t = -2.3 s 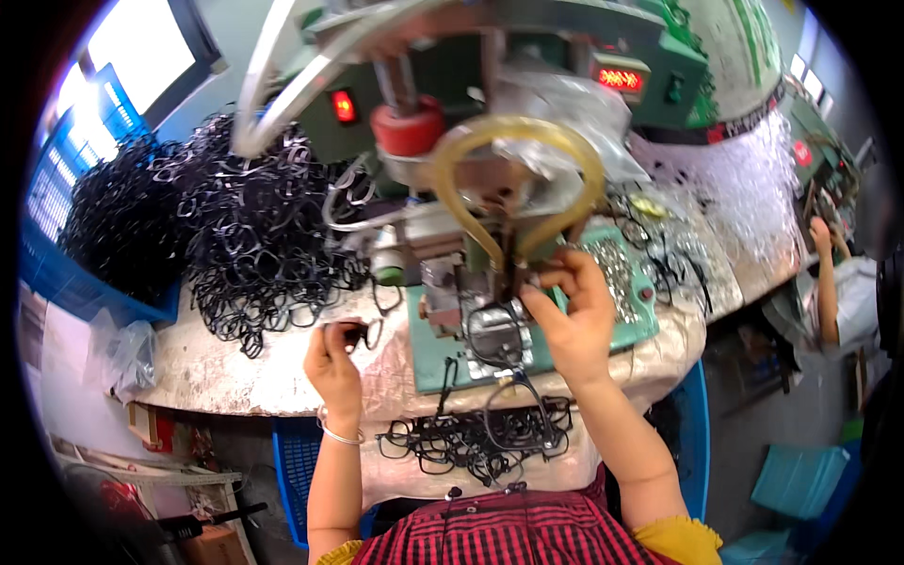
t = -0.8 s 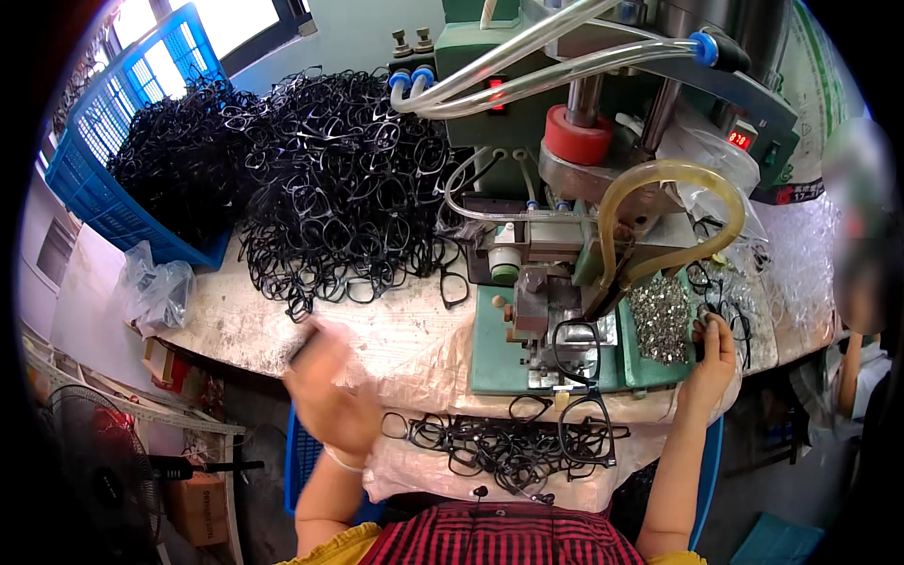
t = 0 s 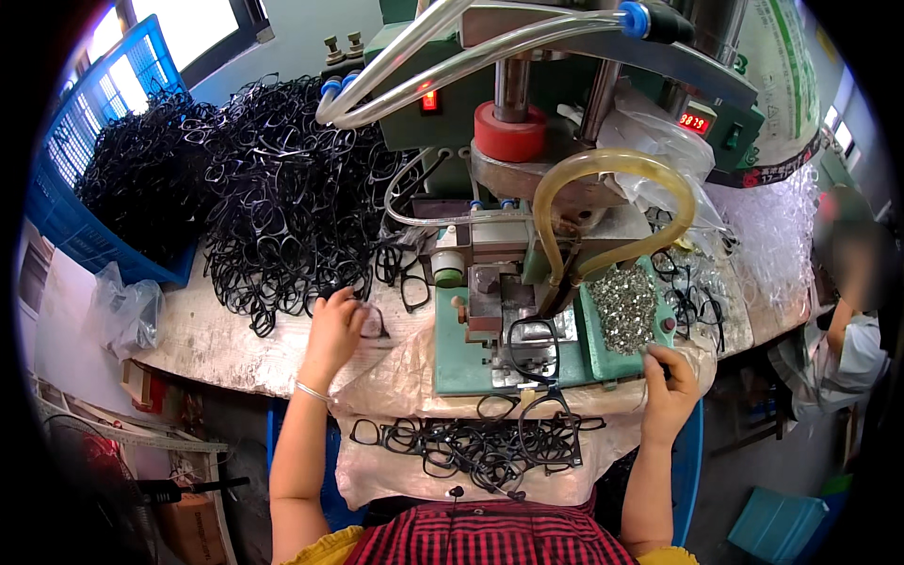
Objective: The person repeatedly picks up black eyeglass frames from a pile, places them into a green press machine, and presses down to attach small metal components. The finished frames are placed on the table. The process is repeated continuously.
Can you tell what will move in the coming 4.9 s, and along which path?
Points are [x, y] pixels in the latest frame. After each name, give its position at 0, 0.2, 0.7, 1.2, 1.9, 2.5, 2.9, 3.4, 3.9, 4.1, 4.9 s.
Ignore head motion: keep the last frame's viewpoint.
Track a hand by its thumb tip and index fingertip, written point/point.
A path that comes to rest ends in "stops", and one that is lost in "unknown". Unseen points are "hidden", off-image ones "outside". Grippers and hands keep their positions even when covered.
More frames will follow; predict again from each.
black eyeglass frame: [363, 319] [332, 307] [387, 240] [534, 371] [546, 386] [546, 386] [546, 386] [546, 386] hidden hidden hidden
black eyeglass frame: hidden hidden hidden hidden [332, 321] [329, 303] [374, 326] [478, 370] [547, 390] stops
left hand: [362, 313]/[360, 309] [334, 255]/[340, 271] [437, 266]/[439, 252] [548, 402]/[561, 386] [445, 255]/[391, 213] [343, 313]/[338, 312] [366, 312]/[376, 317] [471, 365]/[480, 369] [545, 402]/[559, 390] [419, 305]/[406, 275] [333, 285]/[325, 276]
right hand: [650, 360]/[654, 352] [609, 309]/[615, 299] [554, 311]/[582, 269] [631, 322]/[635, 316] [628, 299]/[628, 289] [628, 334]/[632, 326] [563, 306]/[583, 277] [576, 327]/[584, 290] [637, 315]/[642, 311] [650, 322]/[654, 318] [656, 349]/[657, 340]

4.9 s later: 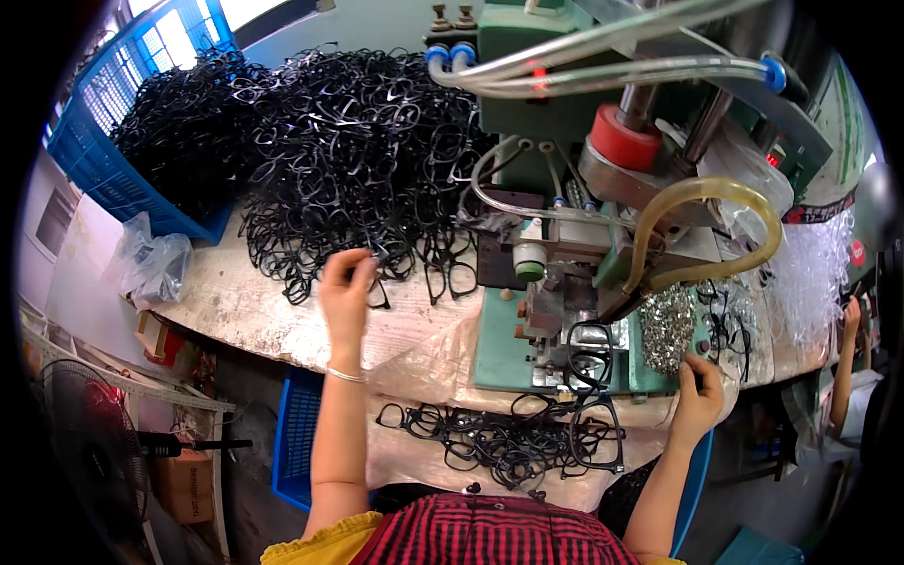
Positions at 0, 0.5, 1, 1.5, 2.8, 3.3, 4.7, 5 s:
black eyeglass frame: [374, 282] [388, 301] [544, 381] [599, 390] [592, 389] [592, 389] hidden hidden
black eyeglass frame: hidden hidden hidden [446, 277] [437, 273] [480, 235] [587, 391] [587, 391]
black eyeglass frame: hidden hidden hidden hidden hidden hidden [430, 288] [417, 310]
left hand: [375, 263]/[367, 253] [395, 279]/[388, 275] [555, 379]/[578, 370] [584, 404]/[610, 392] [432, 257]/[437, 248] [500, 260]/[507, 250] [438, 237]/[416, 230] [412, 291]/[400, 303]
right hand: [685, 367]/[687, 358] [616, 312]/[640, 287] [619, 350]/[637, 302] [669, 333]/[671, 327] [624, 314]/[642, 286] [608, 315]/[638, 271] [671, 312]/[675, 305] [694, 373]/[699, 367]

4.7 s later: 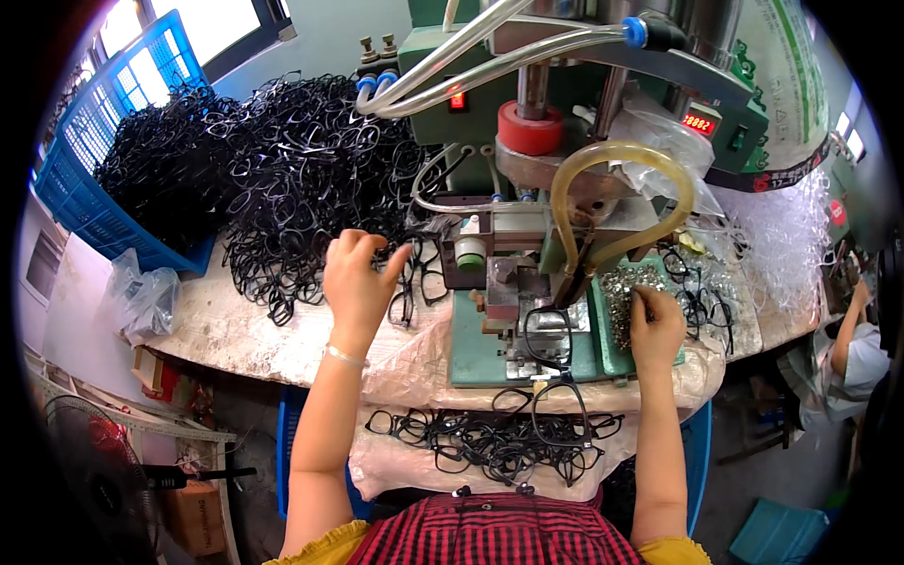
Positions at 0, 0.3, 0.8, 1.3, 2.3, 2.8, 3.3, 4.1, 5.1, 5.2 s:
black eyeglass frame: [403, 298] [395, 322] [382, 310] [497, 382] [559, 380] [559, 380] [559, 380] hidden hidden hidden
black eyeglass frame: hidden hidden hidden hidden hidden [365, 311] [393, 303] [548, 360] [559, 380] [559, 380]
left hand: [405, 249]/[384, 245] [389, 303]/[379, 317] [388, 310]/[391, 302] [529, 366]/[516, 383] [373, 334]/[383, 314] [344, 300]/[360, 299] [353, 287]/[389, 292] [587, 429]/[556, 417] [442, 269]/[420, 258] [384, 277]/[366, 264]
right hand: [642, 296]/[645, 289] [675, 353]/[679, 347] [573, 304]/[594, 270] [579, 330]/[593, 280] [641, 288]/[642, 279] [676, 365]/[677, 356] [579, 303]/[609, 264] [636, 322]/[643, 314] [647, 317]/[649, 307] [663, 353]/[666, 344]

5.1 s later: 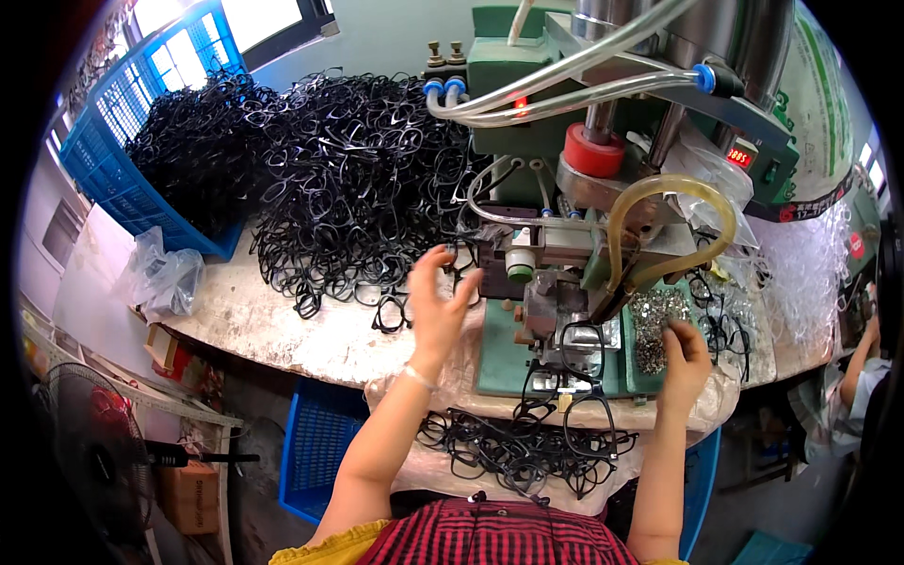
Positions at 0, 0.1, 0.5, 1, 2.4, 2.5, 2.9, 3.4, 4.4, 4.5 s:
black eyeglass frame: [391, 311] [391, 311] [395, 302] [408, 251] [506, 375] [507, 357] [514, 324] [517, 331] [567, 387] [567, 387]
left hand: [474, 275]/[454, 262] [416, 278]/[399, 265] [389, 301]/[396, 293] [397, 210]/[417, 224] [536, 376]/[546, 363] [517, 355]/[536, 347] [479, 332]/[506, 325] [495, 360]/[513, 326] [365, 355]/[354, 330] [361, 357]/[349, 332]
right hand: [669, 336]/[671, 327] [682, 372]/[685, 364] [614, 315]/[625, 302] [603, 317]/[628, 279] [661, 317]/[670, 308] [681, 327]/[690, 318] [657, 309]/[660, 305] [634, 302]/[637, 300] [657, 497]/[657, 497] [668, 496]/[668, 495]

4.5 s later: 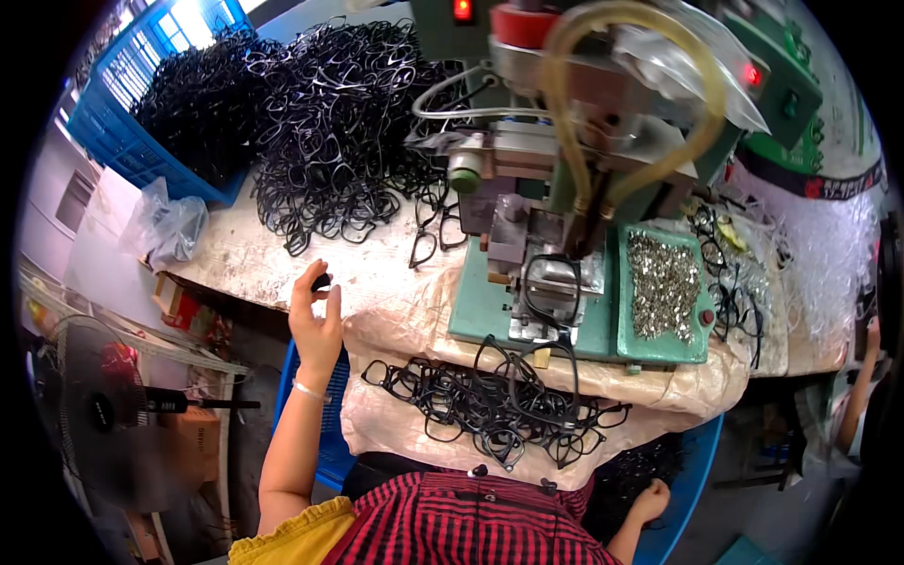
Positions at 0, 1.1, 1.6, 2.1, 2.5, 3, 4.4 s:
black eyeglass frame: hidden [387, 222] [403, 139] [448, 265] [553, 336] stops
left hand: [328, 285]/[317, 258] [362, 174]/[388, 179] [443, 140]/[439, 130] [505, 276]/[511, 255] [544, 349]/[564, 330] [470, 329]/[470, 315] [487, 406]/[501, 397]
right hand: [655, 481]/[655, 481] [656, 290]/[660, 277] [577, 249]/[617, 207] [596, 287]/[623, 211] [672, 282]/[677, 282] [660, 288]/[671, 280] [666, 294]/[669, 280]

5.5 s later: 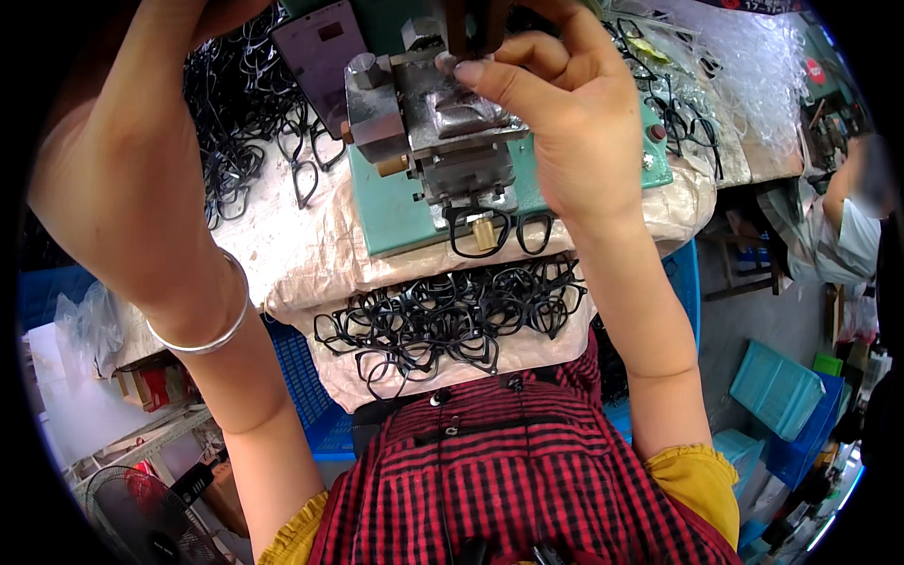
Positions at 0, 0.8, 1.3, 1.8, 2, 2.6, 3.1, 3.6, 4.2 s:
black eyeglass frame: [304, 169] [304, 169] [304, 169] [310, 171] [265, 189] [481, 182] [482, 214] stops
left hand: [316, 40]/[334, 14] [507, 325]/[512, 331] [323, 242]/[322, 233] [309, 157]/[294, 157] [263, 164]/[264, 178] [459, 242]/[498, 223] [314, 78]/[235, 60] [331, 50]/[260, 30] [226, 118]/[218, 136]
right hand: [492, 56]/outside [671, 154]/[672, 124] [611, 159]/[621, 150] [600, 128]/[603, 119] [638, 167]/[636, 154] [632, 106]/[630, 101] [640, 132]/[638, 121] [643, 144]/[644, 130] [527, 73]/[543, 43]

